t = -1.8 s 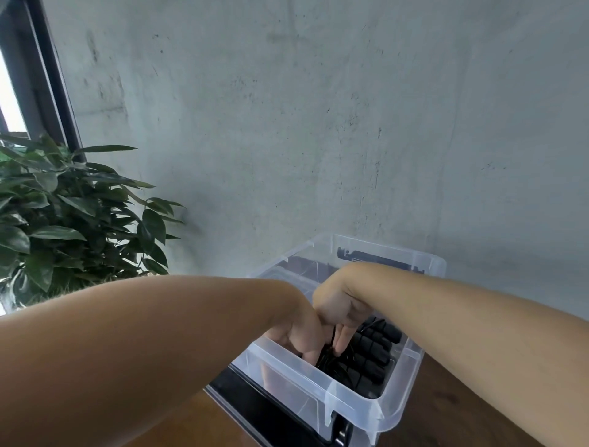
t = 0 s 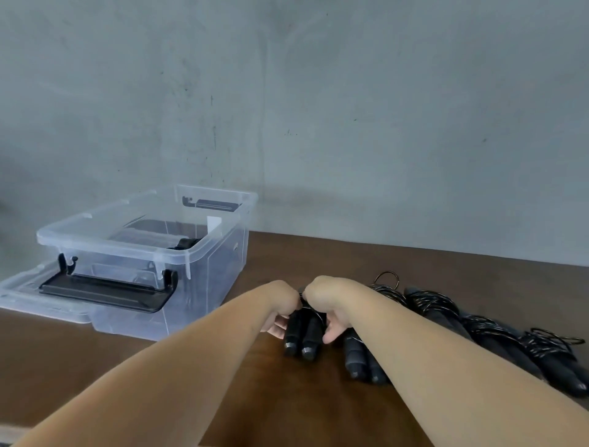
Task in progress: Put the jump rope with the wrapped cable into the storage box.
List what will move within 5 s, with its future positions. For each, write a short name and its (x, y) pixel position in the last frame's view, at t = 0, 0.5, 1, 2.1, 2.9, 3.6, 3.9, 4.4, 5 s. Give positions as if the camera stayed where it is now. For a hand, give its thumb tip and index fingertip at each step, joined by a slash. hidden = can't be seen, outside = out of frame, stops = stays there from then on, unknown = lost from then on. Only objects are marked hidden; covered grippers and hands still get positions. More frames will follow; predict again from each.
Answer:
black jump rope with wrapped cable: (305, 327) (300, 270) (241, 147) (154, 259) (175, 264) (175, 264) (175, 264) (163, 254) (163, 254)
black jump rope with wrapped cable: (389, 297) (389, 297) (389, 297) (389, 297) (389, 297) (389, 297) (389, 297) (389, 297) (395, 307)
right hand: (303, 302)/(302, 304) (310, 256)/(306, 260) (252, 126)/(249, 138) (146, 259)/(165, 270) (154, 275)/(151, 278) (152, 288)/(153, 291) (160, 268)/(157, 275) (264, 166)/(263, 172) (391, 257)/(399, 268)

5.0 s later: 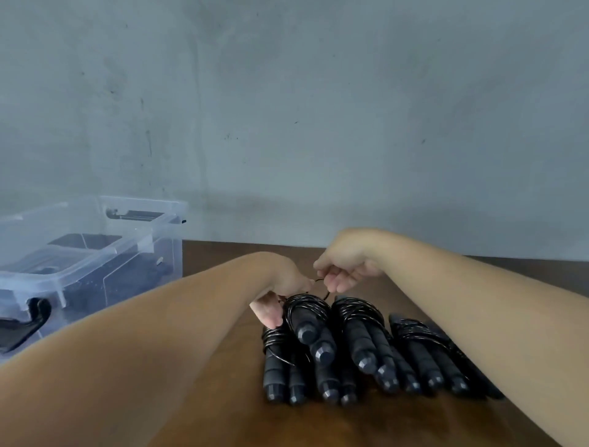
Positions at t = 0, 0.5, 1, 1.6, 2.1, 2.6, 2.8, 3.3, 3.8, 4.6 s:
black jump rope with wrapped cable: (308, 321) (313, 325) (279, 252) (91, 161) (106, 226) (124, 247) (126, 251) (117, 244) (96, 239) (96, 239)
left hand: (312, 284)/(290, 308) (310, 301)/(312, 312) (279, 233)/(277, 240) (91, 150)/(97, 151) (101, 227)/(102, 233) (114, 253)/(114, 256) (110, 257)/(110, 259) (110, 238)/(104, 247) (184, 148)/(183, 163) (359, 298)/(354, 316)
right hand: (318, 264)/(324, 276) (317, 277)/(320, 293) (280, 226)/(287, 236) (114, 149)/(120, 157) (112, 214)/(121, 214) (126, 239)/(129, 237) (123, 239)/(131, 236) (115, 229)/(133, 229) (196, 156)/(193, 163) (368, 297)/(382, 324)

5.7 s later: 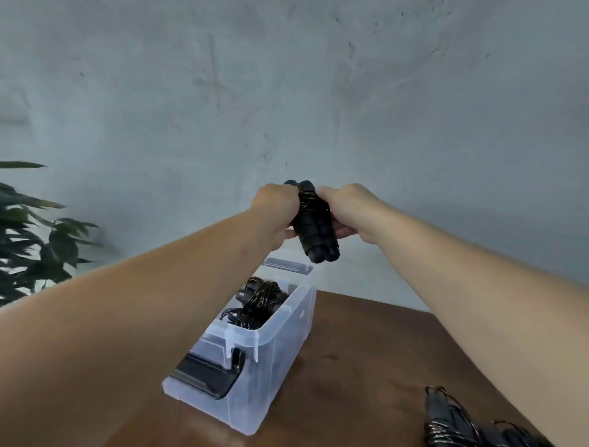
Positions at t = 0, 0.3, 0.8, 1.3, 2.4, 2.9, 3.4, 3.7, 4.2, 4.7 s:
black jump rope with wrapped cable: (314, 221) (263, 237) (257, 298) (257, 312) hidden hidden hidden hidden (254, 303) (254, 303)
black jump rope with wrapped cable: hidden hidden hidden hidden outside outside outside outside (473, 293) (250, 257)
left hand: (295, 195)/(302, 197) (250, 220)/(252, 218) (241, 290)/(237, 301) (233, 315)/(223, 316) (522, 277)/(530, 296) outside outside outside (439, 257)/(450, 259) (236, 237)/(242, 233)
right hand: (318, 190)/(317, 208) (269, 217)/(268, 225) (252, 280)/(255, 276) (244, 297)/(254, 293) (529, 274)/(535, 287) outside outside outside (456, 262)/(456, 269) (242, 238)/(248, 239)

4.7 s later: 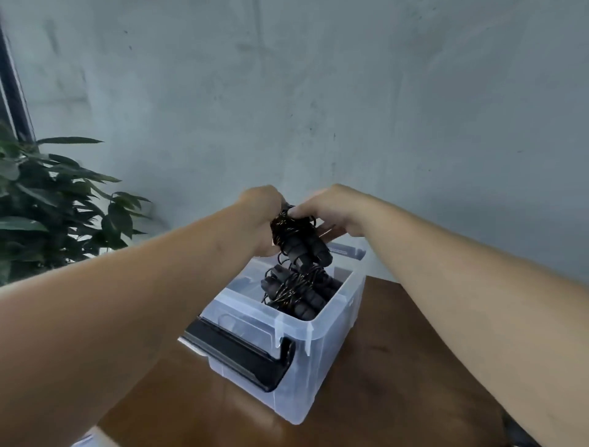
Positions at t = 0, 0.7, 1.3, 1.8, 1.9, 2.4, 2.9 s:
black jump rope with wrapped cable: (299, 238) (279, 294) (278, 299) (282, 299) (282, 300) (280, 298) (302, 301)
left hand: (284, 214)/(291, 210) (254, 281)/(260, 289) (249, 292)/(239, 295) (244, 298)/(225, 310) (242, 301)/(225, 310) (235, 288)/(228, 292) (392, 239)/(382, 251)
right hand: (290, 216)/(295, 217) (277, 296)/(270, 279) (277, 294)/(267, 279) (277, 283)/(262, 278) (277, 287)/(260, 282) (285, 286)/(268, 277) (411, 233)/(411, 243)

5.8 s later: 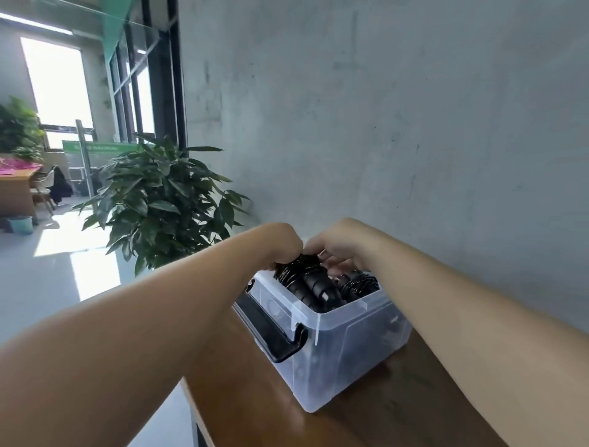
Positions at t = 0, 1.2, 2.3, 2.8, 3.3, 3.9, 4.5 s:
black jump rope with wrapped cable: (306, 279) (308, 293) (305, 291) (312, 299) stops
black jump rope with wrapped cable: outside outside outside outside outside hidden (420, 219)
left hand: (287, 247)/(284, 264) (281, 271)/(273, 273) (304, 267)/(297, 264) outside outside outside (405, 200)/(396, 198)
right hand: (304, 254)/(310, 257) (294, 287)/(292, 280) (311, 281)/(311, 281) outside outside unknown

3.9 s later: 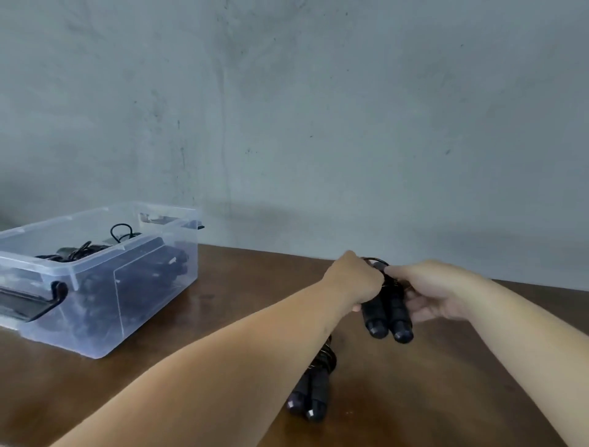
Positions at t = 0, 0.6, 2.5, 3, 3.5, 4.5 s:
black jump rope with wrapped cable: (384, 300) (158, 174) (145, 223) stops
black jump rope with wrapped cable: (313, 382) (313, 382) (313, 382) (313, 382) (308, 376) (172, 183)
left hand: (373, 279)/(370, 283) (146, 161)/(142, 161) unknown
right hand: (387, 273)/(388, 284) (160, 155)/(162, 162) (166, 184)/(168, 194) (301, 275)/(308, 290) (317, 339)/(325, 354) (158, 158)/(163, 168)

